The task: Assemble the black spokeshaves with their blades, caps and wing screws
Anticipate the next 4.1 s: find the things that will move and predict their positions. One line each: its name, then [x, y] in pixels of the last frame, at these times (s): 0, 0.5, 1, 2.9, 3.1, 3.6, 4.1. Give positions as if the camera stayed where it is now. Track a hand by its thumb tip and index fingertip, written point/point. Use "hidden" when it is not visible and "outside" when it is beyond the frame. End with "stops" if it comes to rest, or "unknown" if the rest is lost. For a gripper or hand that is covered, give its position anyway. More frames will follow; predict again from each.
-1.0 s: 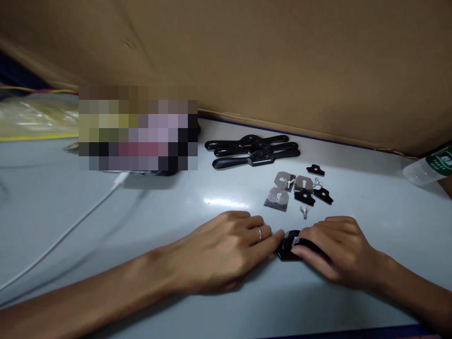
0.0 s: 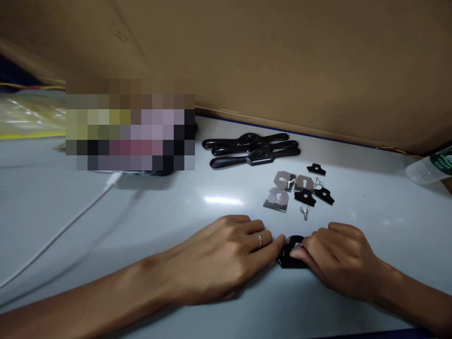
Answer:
black spokeshave with blade and cap: [291, 253] [296, 237] [299, 246] [345, 164] stops
silver wing screw: [297, 246] [294, 227] [295, 235] [347, 158] stops
black spokeshave body: [261, 156] [261, 156] [261, 156] hidden [298, 243] [290, 245] [291, 246]
left hand: [262, 251]/[287, 241] [270, 241]/[278, 239] [258, 260]/[282, 250] unknown
right hand: [296, 247]/[315, 262] [317, 213]/[322, 225] [309, 220]/[341, 246] [359, 163]/[357, 170] [364, 163]/[362, 169] [323, 198]/[328, 192] [325, 196]/[337, 204]

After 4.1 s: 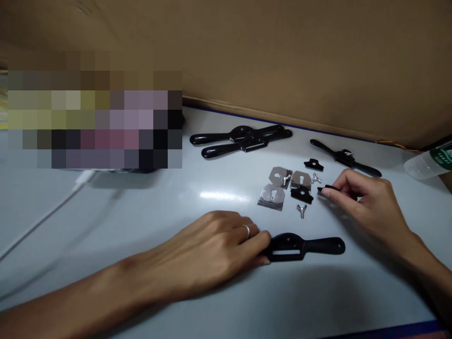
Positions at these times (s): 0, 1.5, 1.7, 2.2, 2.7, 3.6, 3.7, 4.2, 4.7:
black spokeshave body: [287, 248] [287, 257] stops
black spokeshave cap: [326, 191] [288, 254] stops
slotted steel blade: [301, 180] [301, 180] [301, 180] [301, 180] [299, 183] [319, 200] [320, 199] [338, 190] [331, 192]
silver wing screw: [302, 210] [302, 210] [302, 208] [319, 211] hidden hidden hidden [331, 230] [331, 230]
left hand: [267, 250]/[255, 252] [270, 260]/[254, 257] [269, 262]/[252, 258] [270, 261]/[253, 257] [270, 262]/[252, 257] [271, 259]/[252, 257] [270, 259]/[252, 257] [271, 260]/[251, 256] [270, 263]/[251, 257]
right hand: [323, 193]/[335, 202] [305, 207]/[305, 205] [300, 210]/[301, 211] [318, 207]/[319, 213] [315, 199]/[303, 179] [319, 206]/[311, 185] [321, 205]/[314, 184] [330, 193]/[332, 195] [326, 198]/[337, 207]

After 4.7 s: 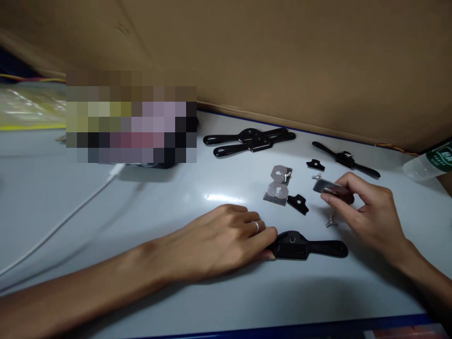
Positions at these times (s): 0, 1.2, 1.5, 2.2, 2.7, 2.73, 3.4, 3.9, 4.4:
slotted steel blade: [331, 188] [307, 204] [307, 212] [301, 217] [297, 222] [296, 223] [290, 232] stops
right hand: [326, 194]/[336, 201] [325, 204]/[305, 198] [322, 215]/[297, 210] [312, 210]/[303, 209] [310, 216]/[298, 215] [310, 217]/[298, 216] [300, 225]/[291, 232] [329, 197]/[317, 201] [326, 212]/[346, 222]

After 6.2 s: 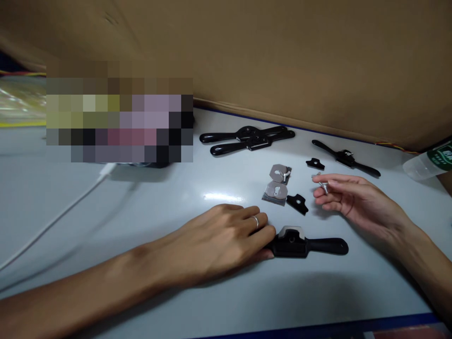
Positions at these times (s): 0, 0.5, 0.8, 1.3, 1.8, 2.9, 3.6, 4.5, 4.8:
silver wing screw: [325, 188] [323, 193] [325, 190] [312, 207] [297, 236] [290, 240] [287, 240] [294, 242] [293, 242]
right hand: [325, 184]/[315, 181] [321, 192]/[317, 190] [321, 184]/[320, 190] [311, 206]/[313, 213] [298, 234]/[303, 247] [294, 238]/[296, 252] [289, 242]/[291, 252] [294, 238]/[295, 247] [295, 234]/[302, 246]

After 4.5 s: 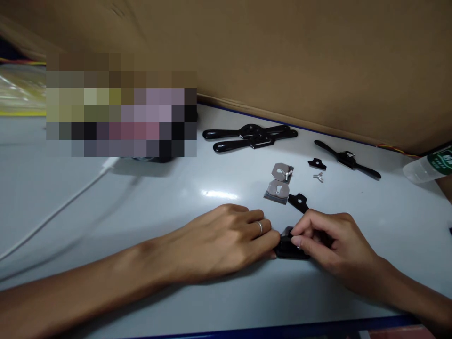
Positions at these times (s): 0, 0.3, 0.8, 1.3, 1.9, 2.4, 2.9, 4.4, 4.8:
left hand: [276, 246]/[260, 246] [276, 247]/[261, 245] [275, 247]/[259, 247] [275, 245]/[260, 246] [276, 245]/[280, 226] [278, 244]/[286, 225] [267, 237]/[282, 230] [271, 242]/[282, 232] [271, 243]/[282, 232]
right hand: [296, 236]/[297, 245] [297, 233]/[303, 244] [305, 232]/[310, 257] [314, 239]/[313, 261] [323, 237]/[309, 250] [317, 227]/[306, 239] [322, 226]/[318, 243] [317, 228]/[312, 243] [316, 227]/[306, 235]

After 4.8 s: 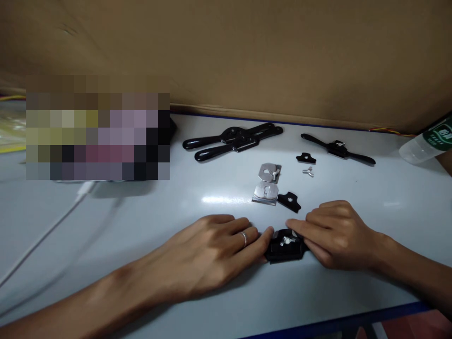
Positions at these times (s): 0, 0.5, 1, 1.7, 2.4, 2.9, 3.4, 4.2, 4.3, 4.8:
left hand: [259, 248]/[271, 235] [260, 245]/[272, 234] [263, 248]/[276, 223] [264, 247]/[277, 223] [262, 249]/[272, 232] stops
right hand: [307, 225]/[298, 234] [305, 225]/[305, 242] [308, 224]/[305, 240] [308, 224]/[306, 241] [314, 229]/[314, 248] [305, 246]/[306, 261] [314, 232]/[301, 242] [311, 227]/[295, 235] [308, 226]/[290, 229] [306, 229]/[291, 235]

